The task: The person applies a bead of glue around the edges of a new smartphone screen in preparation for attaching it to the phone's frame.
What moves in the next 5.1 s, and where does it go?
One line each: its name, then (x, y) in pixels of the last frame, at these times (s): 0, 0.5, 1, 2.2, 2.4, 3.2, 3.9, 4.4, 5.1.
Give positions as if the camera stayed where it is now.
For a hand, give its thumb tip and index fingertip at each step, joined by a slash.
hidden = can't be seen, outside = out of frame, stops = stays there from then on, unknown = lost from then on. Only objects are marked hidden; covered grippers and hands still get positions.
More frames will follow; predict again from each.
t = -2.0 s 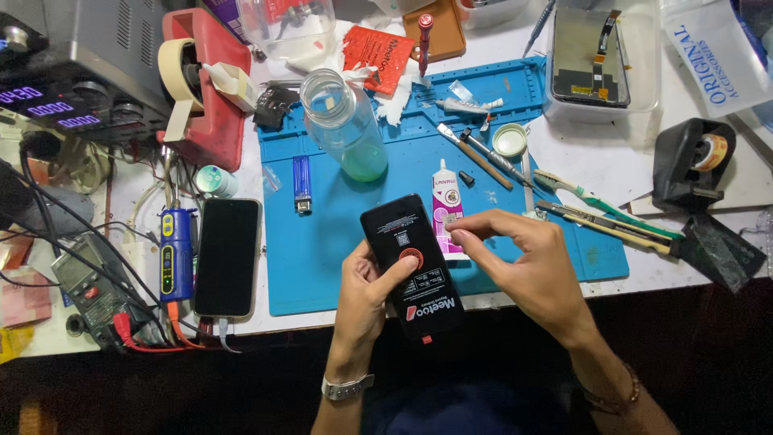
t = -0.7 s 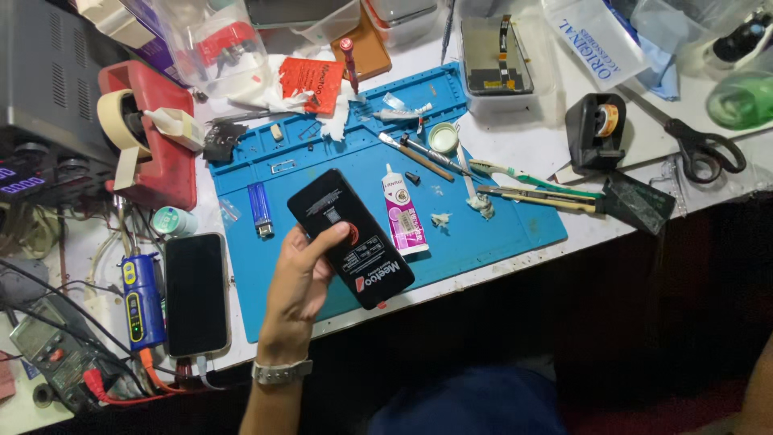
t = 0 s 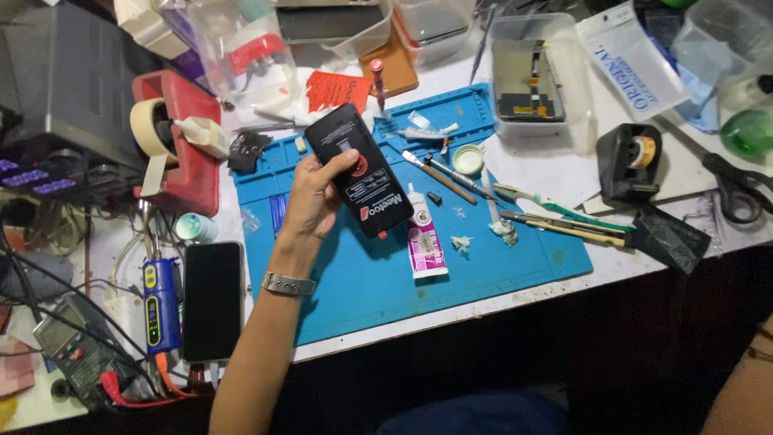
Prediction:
black smartphone with Meetoo screen film: (359, 170) (344, 187) (337, 192) (342, 190) (339, 189) (345, 192) (339, 190) (350, 191) (343, 188)
left hand: (360, 153)/(356, 146) (349, 168)/(347, 163) (347, 178)/(343, 176) (349, 176)/(347, 179) (347, 174)/(345, 177) (351, 178)/(349, 184) (349, 172)/(346, 175) (355, 183)/(356, 173) (350, 180)/(349, 175)

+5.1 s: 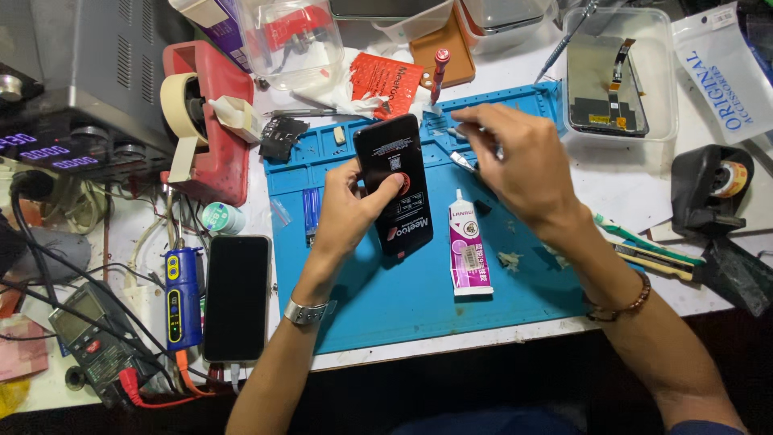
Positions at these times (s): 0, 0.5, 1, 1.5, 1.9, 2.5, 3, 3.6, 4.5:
black smartphone with Meetoo screen film: (394, 187) (387, 191) (387, 188) (403, 192) (409, 184) stops
left hand: (403, 179)/(402, 174) (401, 173)/(396, 174) (401, 173)/(395, 173) (414, 181)/(410, 194) (417, 187)/(420, 193) (423, 185)/(421, 197) (421, 186)/(425, 194) (416, 186)/(416, 152) (414, 186)/(418, 160)
right hand: (462, 128)/(454, 126) (482, 140)/(483, 150) (426, 164)/(424, 147) (440, 150)/(428, 141) (439, 151)/(433, 143) (442, 152)/(434, 144) (443, 152)/(434, 147) (437, 156)/(431, 141) (443, 147)/(437, 144)

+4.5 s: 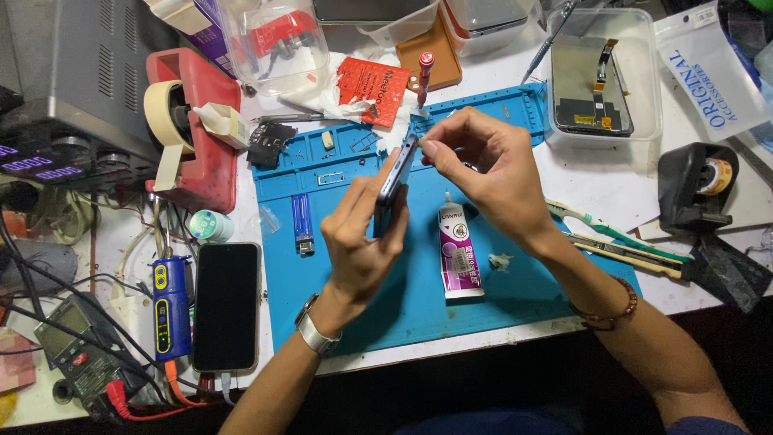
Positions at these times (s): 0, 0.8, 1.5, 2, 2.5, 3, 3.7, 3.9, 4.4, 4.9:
black smartphone with Meetoo screen film: (394, 186) (383, 193) (386, 191) (376, 193) (382, 200) (384, 203) (382, 200) (384, 202) (384, 203) (381, 197)
left hand: (399, 189)/(402, 163) (393, 180)/(386, 204) (394, 183)/(393, 195) (390, 174)/(389, 183) (393, 181)/(389, 186) (392, 183)/(389, 192) (390, 184)/(388, 191) (393, 184)/(392, 191) (394, 184)/(391, 197) (395, 178)/(391, 194)
right hand: (427, 150)/(421, 146) (412, 162)/(411, 162) (422, 158)/(418, 163) (420, 137)/(410, 138) (410, 156)/(399, 156) (408, 161)/(406, 165) (412, 157)/(408, 164) (411, 158)/(409, 165) (413, 159)/(409, 165) (412, 156)/(403, 151)

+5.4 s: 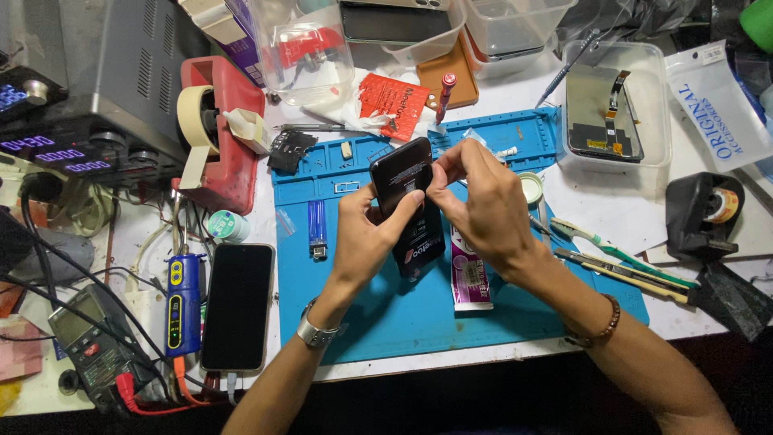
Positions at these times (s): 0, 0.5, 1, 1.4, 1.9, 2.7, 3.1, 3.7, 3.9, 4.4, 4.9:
black smartphone with Meetoo screen film: (408, 208) (412, 226) (405, 223) (410, 232) (388, 206) (368, 196) (387, 222) (390, 220) (392, 222) (392, 227) (379, 201)
white and purple glue tube: (470, 267) (470, 267) (470, 267) (470, 267) (470, 267) (470, 267) (470, 267) (470, 267) (470, 267) (470, 267) (469, 248)
left hand: (419, 193)/(415, 203) (426, 201)/(422, 199) (415, 200)/(415, 193) (419, 205)/(423, 199) (387, 184)/(393, 176) (366, 170)/(368, 163) (396, 196)/(396, 191) (400, 196)/(397, 195) (402, 199)/(398, 198) (404, 202)/(402, 199) (375, 180)/(379, 169)
right hand: (440, 168)/(439, 170) (446, 175)/(457, 173) (448, 181)/(438, 173) (448, 181)/(450, 182) (469, 150)/(475, 147) (435, 249)/(432, 249) (470, 222)/(460, 220) (429, 164)/(433, 171) (430, 158)/(435, 161) (492, 240)/(481, 223) (468, 264)/(475, 233)

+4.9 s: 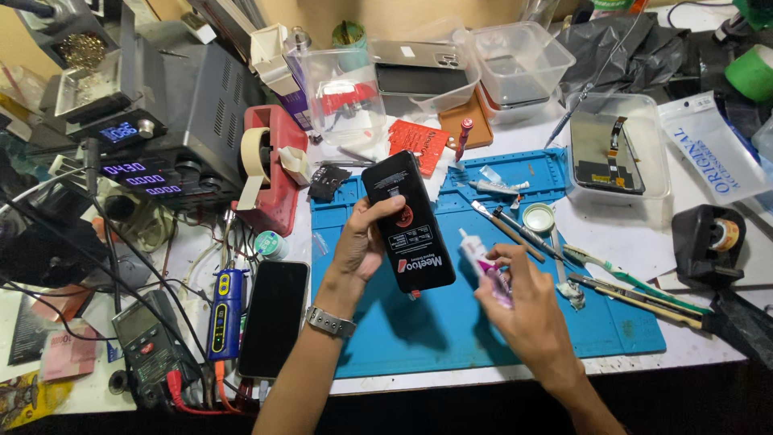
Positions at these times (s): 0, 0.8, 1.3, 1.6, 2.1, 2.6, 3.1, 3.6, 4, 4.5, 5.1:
black smartphone with Meetoo screen film: (408, 222) (432, 254) (426, 260) (425, 268) (423, 269) stops
white and purple glue tube: (487, 268) (570, 222) (531, 186) (534, 210) (522, 212) (515, 208) (515, 209) (516, 211) (517, 210) (519, 214) (521, 216)
left hand: (405, 204)/(408, 196) (439, 230)/(437, 219) (429, 221)/(433, 211) (434, 230)/(437, 218) (436, 232)/(442, 224) (437, 231)/(443, 224) (438, 232)/(443, 225) stops
right hand: (486, 284)/(492, 255) (550, 221)/(553, 218) (515, 201)/(494, 186) (510, 219)/(500, 213) (510, 221)/(511, 234) (507, 221)/(505, 221) (509, 225)/(506, 219) (510, 226)/(506, 218) stops

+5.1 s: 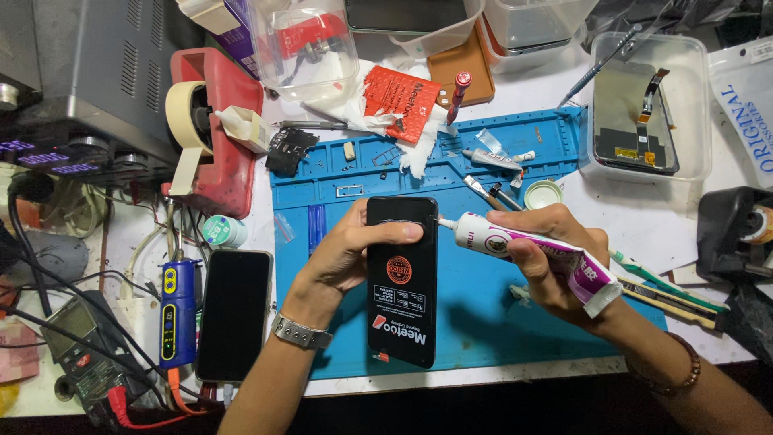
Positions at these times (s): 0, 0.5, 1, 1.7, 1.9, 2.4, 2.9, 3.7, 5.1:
white and purple glue tube: (536, 254) (534, 254) (538, 256) (538, 260) (539, 261) (539, 261) (537, 262) (537, 266) (536, 271)
right hand: (513, 233)/(504, 214) (507, 236)/(502, 217) (506, 241)/(502, 217) (504, 247)/(498, 228) (510, 245)/(501, 222) (513, 246)/(501, 224) (505, 247)/(491, 229) stops

